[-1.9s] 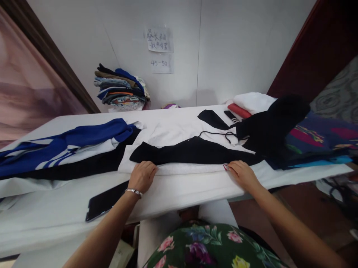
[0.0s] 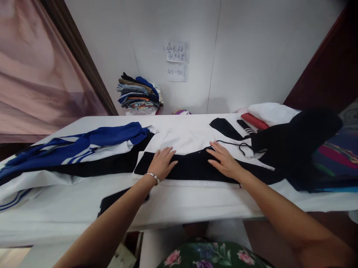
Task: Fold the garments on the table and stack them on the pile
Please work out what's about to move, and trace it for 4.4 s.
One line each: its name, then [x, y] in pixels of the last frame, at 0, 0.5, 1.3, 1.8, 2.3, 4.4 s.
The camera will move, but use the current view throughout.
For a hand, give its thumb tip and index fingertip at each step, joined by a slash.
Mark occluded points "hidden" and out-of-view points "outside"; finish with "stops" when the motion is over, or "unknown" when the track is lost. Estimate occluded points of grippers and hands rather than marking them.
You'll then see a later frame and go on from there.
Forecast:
black and white hoodie: [204, 155] [204, 153] [211, 154] [212, 156] [212, 156] hidden
right hand: [211, 161]/[207, 152] [219, 152]/[213, 149] [248, 140]/[248, 139] [257, 140]/[254, 138] [235, 136]/[232, 132] unknown

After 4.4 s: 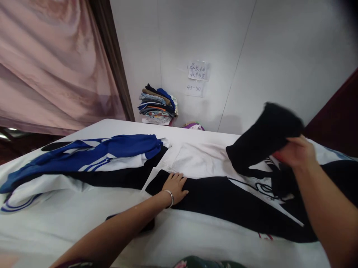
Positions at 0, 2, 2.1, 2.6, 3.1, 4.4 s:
black and white hoodie: hidden [234, 195] [233, 194] [239, 195] [233, 194] [250, 197]
left hand: [189, 187]/[187, 178] [174, 173]/[178, 174] [176, 176]/[178, 175] [213, 174]/[213, 173] [202, 175]/[203, 175] [216, 166]/[209, 162]

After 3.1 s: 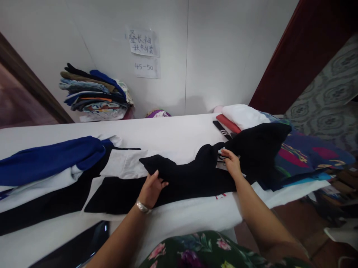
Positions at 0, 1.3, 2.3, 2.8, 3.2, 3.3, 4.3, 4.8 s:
left hand: [158, 169]/[161, 169] [152, 162]/[148, 158] [143, 160]/[141, 156] [163, 174]/[166, 168] [157, 166]/[155, 160] [157, 166]/[154, 159] [151, 163]/[147, 157] [146, 156]/[144, 154]

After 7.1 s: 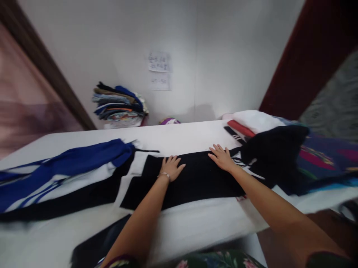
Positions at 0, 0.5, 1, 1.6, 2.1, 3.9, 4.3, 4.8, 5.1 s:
black and white hoodie: [207, 176] [206, 177] [208, 177] [206, 177] [206, 175] [203, 170] [204, 173] [200, 175] [198, 174]
left hand: [184, 164]/[181, 159] [181, 164]/[177, 158] [161, 160]/[156, 158] [147, 159]/[141, 156] [180, 167]/[174, 162] [186, 167]/[182, 160] [187, 167]/[182, 160] [187, 167]/[183, 160] [195, 163]/[192, 157]
right hand: [210, 155]/[210, 150] [208, 163]/[206, 159] [210, 162]/[208, 155] [204, 171]/[201, 162] [211, 161]/[210, 156] [288, 139]/[300, 131] [264, 131]/[261, 126] [229, 153]/[224, 149] [219, 178]/[216, 165]

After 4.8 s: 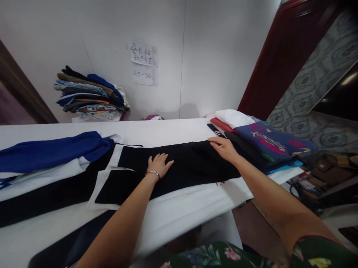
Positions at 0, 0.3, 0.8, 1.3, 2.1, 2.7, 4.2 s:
black and white hoodie: [185, 165] [183, 166] [183, 165] [182, 166] [177, 167] [176, 168] [180, 165]
left hand: [172, 160]/[169, 155] [180, 155]/[177, 150] [195, 151]/[185, 146] [182, 150]/[180, 146] [193, 161]/[188, 151] [187, 156]/[183, 149] [193, 154]/[190, 145]
right hand: [211, 144]/[207, 142] [203, 168]/[200, 157] [193, 169]/[191, 153] [189, 174]/[186, 161] [211, 158]/[212, 153] [207, 150]/[208, 146] [210, 147]/[212, 151]

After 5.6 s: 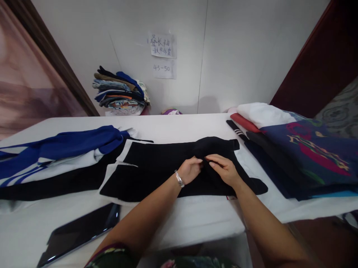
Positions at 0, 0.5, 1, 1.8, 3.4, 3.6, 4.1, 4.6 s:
black and white hoodie: [183, 168] [184, 169] [182, 171] [180, 169] [200, 175] stops
left hand: [203, 160]/[206, 157] [196, 153]/[193, 148] [202, 157]/[201, 146] [205, 166]/[196, 154] [215, 173]/[209, 158] [214, 173]/[208, 158] [169, 164]/[164, 157] [154, 158]/[145, 150]
right hand: [211, 163]/[205, 158] [212, 161]/[207, 152] [205, 165]/[203, 154] [200, 153]/[200, 147] [245, 154]/[247, 148] [218, 160]/[217, 150] [210, 166]/[211, 153] [210, 166]/[211, 154]

